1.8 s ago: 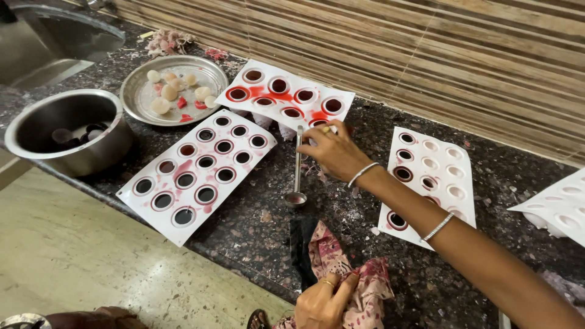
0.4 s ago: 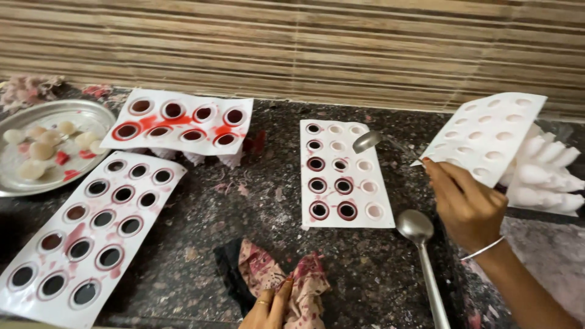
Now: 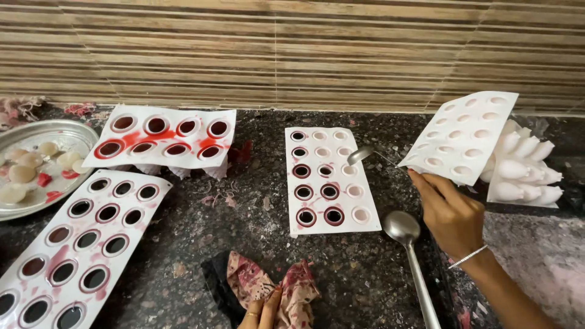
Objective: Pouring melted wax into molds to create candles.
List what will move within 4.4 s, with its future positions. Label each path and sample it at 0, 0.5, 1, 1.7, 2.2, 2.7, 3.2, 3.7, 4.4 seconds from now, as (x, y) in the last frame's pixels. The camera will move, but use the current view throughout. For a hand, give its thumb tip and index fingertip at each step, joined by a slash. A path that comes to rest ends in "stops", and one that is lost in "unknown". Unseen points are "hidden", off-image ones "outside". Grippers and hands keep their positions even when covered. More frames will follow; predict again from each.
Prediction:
small steel ladle: (380, 155) (394, 190) (387, 197) hidden hidden hidden hidden hidden hidden
pink and black patterned cloth: (263, 289) (259, 294) (269, 298) (277, 292) stops
partly filled white silicone mold: (329, 180) (329, 180) (329, 180) (335, 190) (333, 194) (326, 192) (320, 189) (313, 188) (301, 187)
left hand: (273, 309)/(276, 291) (268, 314)/(271, 297) (293, 316)/(275, 277) (297, 233)/(297, 240) (289, 237)/(292, 243) (280, 236)/(282, 241) (271, 229)/(273, 233) (263, 229)/(266, 232) (251, 229)/(254, 232)
right hand: (431, 183)/(421, 172) (417, 200)/(412, 189) (396, 208)/(395, 202) (302, 134)/(297, 132) (288, 143)/(287, 140) (282, 141)/(280, 139) (281, 136)/(278, 134) (275, 134)/(272, 132) (265, 130)/(262, 129)

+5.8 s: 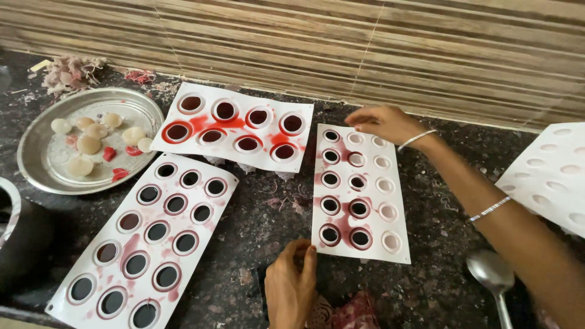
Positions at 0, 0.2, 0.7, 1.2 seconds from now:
right hand: (357, 130)/(348, 123) (405, 167)/(395, 156) (431, 251)/(420, 240) (411, 254)/(406, 249)

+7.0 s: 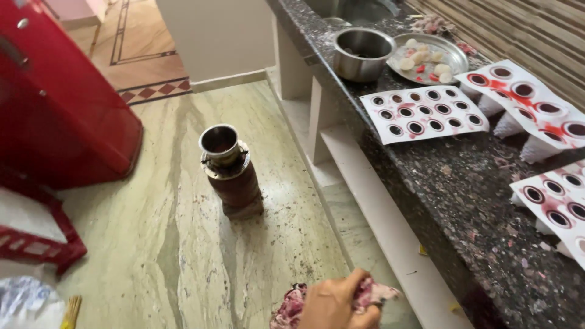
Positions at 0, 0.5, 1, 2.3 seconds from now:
large steel serving spoon: hidden hidden (472, 226) (283, 209)
pink and black patterned cloth: (331, 303) outside outside (154, 273)
left hand: (373, 303)/(365, 287) outside/(304, 299) outside/(181, 321) (158, 272)/(161, 264)

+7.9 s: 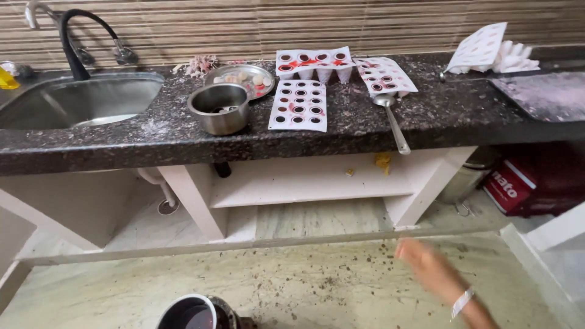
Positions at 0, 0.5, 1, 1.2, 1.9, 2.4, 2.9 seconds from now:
large steel serving spoon: (393, 122) (391, 117) (331, 182) (296, 220) (190, 327) outside (200, 321)
right hand: (409, 254)/(406, 245) (380, 147)/(399, 126) (376, 201)/(374, 199) (339, 248)/(329, 240) (234, 328)/(224, 318) (234, 326)/(239, 327) (235, 319)/(232, 318)

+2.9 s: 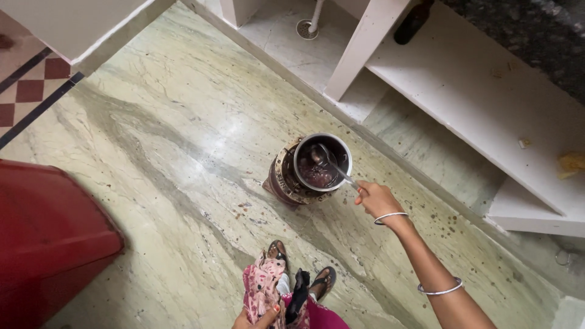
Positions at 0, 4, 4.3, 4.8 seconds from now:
pink and black patterned cloth: (271, 292) (335, 300) (307, 300) (317, 300)
right hand: (360, 192)/(353, 187) (390, 300)/(373, 291) (373, 317)/(365, 308) (381, 324)/(379, 317)

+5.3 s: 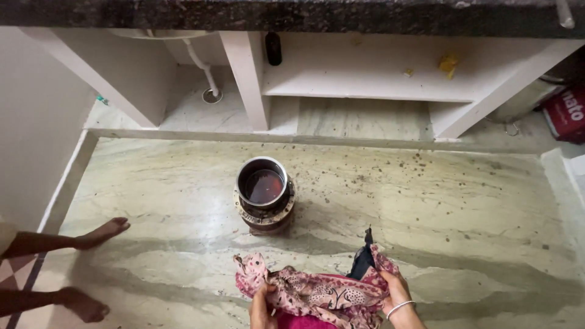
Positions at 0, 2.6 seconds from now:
pink and black patterned cloth: (315, 291) (360, 297)
left hand: (269, 289)/(270, 289) (340, 250)/(315, 246)

